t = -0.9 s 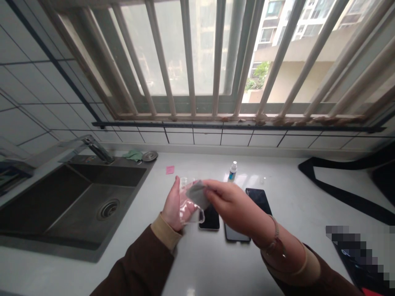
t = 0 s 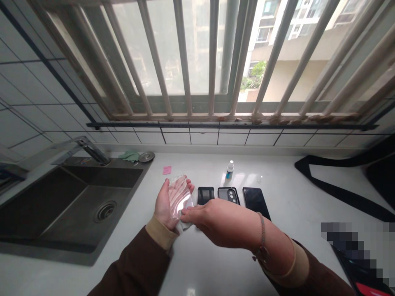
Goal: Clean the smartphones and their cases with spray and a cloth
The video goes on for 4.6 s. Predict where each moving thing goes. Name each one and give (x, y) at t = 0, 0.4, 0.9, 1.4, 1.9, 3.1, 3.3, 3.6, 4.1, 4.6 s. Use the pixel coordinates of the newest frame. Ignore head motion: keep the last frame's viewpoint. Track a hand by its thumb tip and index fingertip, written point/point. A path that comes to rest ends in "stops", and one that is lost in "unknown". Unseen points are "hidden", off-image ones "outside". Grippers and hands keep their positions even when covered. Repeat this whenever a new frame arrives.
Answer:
clear phone case: (181, 199) (188, 203) (176, 198) (182, 196) (164, 190) (179, 194) stops
gray cleaning cloth: (200, 178) (203, 171) (185, 220) (191, 187) (188, 199) (217, 167) (218, 167) (215, 167) (208, 192) (206, 194)
lavender smartphone: (206, 197) (206, 197) (206, 197) (206, 197) (206, 197) (206, 197) (206, 197) (206, 197) (206, 197) (206, 207)
left hand: (172, 180)/(185, 178) (182, 178)/(198, 178) (164, 178)/(179, 176) (167, 177)/(182, 173) (138, 185)/(154, 175) (186, 194)/(173, 182) (186, 194)/(175, 192) (191, 197)/(179, 195) (213, 229)/(202, 187) (209, 233)/(201, 186)

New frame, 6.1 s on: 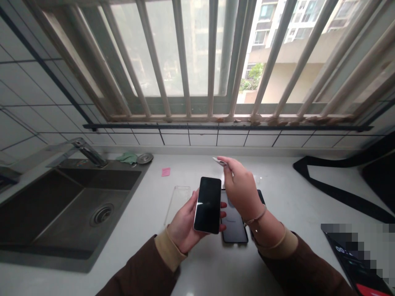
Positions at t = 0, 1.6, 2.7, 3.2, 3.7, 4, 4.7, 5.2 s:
gray cleaning cloth: (220, 162) (199, 228) (190, 246) (188, 196) (176, 206) (191, 192) (184, 203) (192, 211)
lavender smartphone: (208, 205) (192, 207) (184, 202) (190, 207) (171, 194) (175, 196) (177, 198) (184, 198)
left hand: (198, 191)/(218, 193) (182, 187)/(200, 187) (171, 185)/(186, 180) (180, 186)/(196, 182) (155, 186)/(171, 175) (162, 184)/(176, 174) (163, 186)/(182, 178) (172, 185)/(190, 181)
right hand: (225, 167)/(215, 161) (209, 221)/(203, 224) (197, 229)/(180, 235) (198, 204)/(182, 194) (188, 218)/(173, 211) (204, 197)/(190, 189) (191, 213)/(177, 201) (202, 202)/(185, 201)

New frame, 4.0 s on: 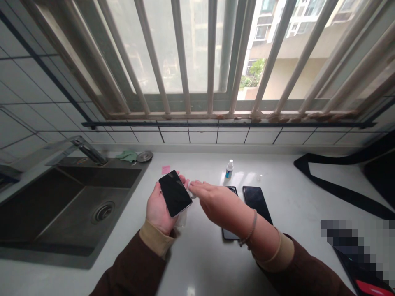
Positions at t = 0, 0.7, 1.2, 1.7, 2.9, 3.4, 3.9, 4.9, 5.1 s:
gray cleaning cloth: (191, 190) (184, 200) (192, 208) (188, 199) (198, 184) (192, 184) (192, 194) (185, 210) (216, 170)
lavender smartphone: (175, 193) (177, 195) (184, 196) (195, 211) (190, 217) (188, 205) (174, 196) (176, 192) (196, 214)
left hand: (162, 182)/(176, 172) (163, 183)/(181, 175) (172, 183)/(190, 179) (186, 186)/(202, 183) (181, 181)/(209, 200) (177, 183)/(194, 178) (152, 183)/(177, 175) (164, 181)/(183, 181) (190, 185)/(209, 192)
right hand: (204, 195)/(190, 187) (191, 210)/(177, 199) (202, 199)/(185, 199) (196, 207)/(180, 197) (207, 186)/(193, 184) (198, 194)/(186, 180) (191, 192)/(181, 188) (192, 205)/(179, 207) (218, 176)/(208, 171)

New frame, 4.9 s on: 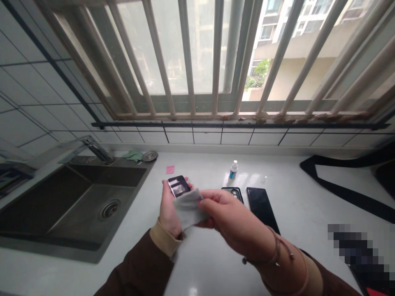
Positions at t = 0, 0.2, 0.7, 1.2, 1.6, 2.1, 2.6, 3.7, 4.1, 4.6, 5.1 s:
gray cleaning cloth: (190, 209) (221, 170) (199, 186) (196, 186) (198, 195) (186, 218) (197, 188) (201, 179) (202, 175) (192, 225) (209, 173)
lavender smartphone: (180, 191) (200, 213) (204, 219) (191, 197) (182, 194) (169, 192) (203, 221) (189, 209) (195, 215) (186, 206) (189, 213)
left hand: (169, 180)/(188, 181) (195, 184)/(214, 191) (202, 189)/(210, 199) (183, 180)/(191, 177) (163, 176)/(174, 175) (151, 178)/(161, 179) (192, 184)/(210, 183) (176, 180)/(194, 183) (187, 182)/(201, 184) (176, 182)/(190, 182) (185, 181)/(198, 184)
right hand: (197, 204)/(184, 205) (223, 176)/(212, 171) (207, 190)/(193, 186) (204, 193)/(190, 181) (203, 197)/(189, 193) (188, 220)/(183, 225) (206, 194)/(194, 182) unknown

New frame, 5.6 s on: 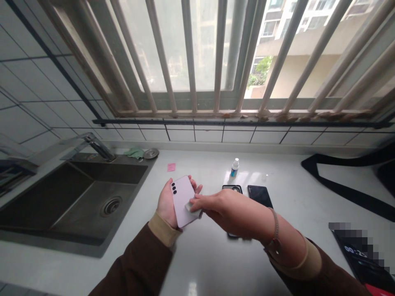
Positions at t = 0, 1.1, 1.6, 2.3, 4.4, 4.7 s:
gray cleaning cloth: (193, 209) (204, 203) (207, 197) (207, 198) (235, 192) (232, 191)
lavender smartphone: (185, 201) (209, 208) (208, 206) stops
black-rimmed translucent phone case: (234, 201) (234, 201) (234, 201) (234, 201) (238, 210) (234, 210)
right hand: (204, 211)/(190, 212) (207, 200)/(204, 206) (210, 189)/(210, 200) (209, 191)/(209, 200) (239, 186)/(238, 190) unknown

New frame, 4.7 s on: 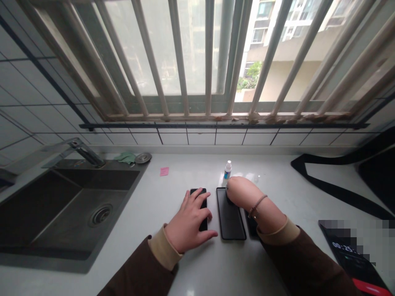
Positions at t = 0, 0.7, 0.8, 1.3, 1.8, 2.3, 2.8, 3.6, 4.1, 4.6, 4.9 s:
gray cleaning cloth: (226, 194) (214, 191) (215, 190) (215, 177) (201, 178) (189, 186) (188, 193) (181, 236) (195, 184) (183, 234) (208, 186)
black-rimmed translucent phone case: (224, 215) (202, 217) (201, 219) (201, 218) (201, 216) (197, 217) (196, 214) (188, 207) (193, 214) (192, 211) (192, 210)
left hand: (215, 237)/(211, 222) (197, 199)/(213, 194) (196, 196)/(218, 205) (193, 190)/(216, 206) (191, 189)/(214, 201) (185, 188)/(199, 180) (184, 188)/(200, 186) (178, 185)/(199, 190) (184, 186)/(207, 198) unknown

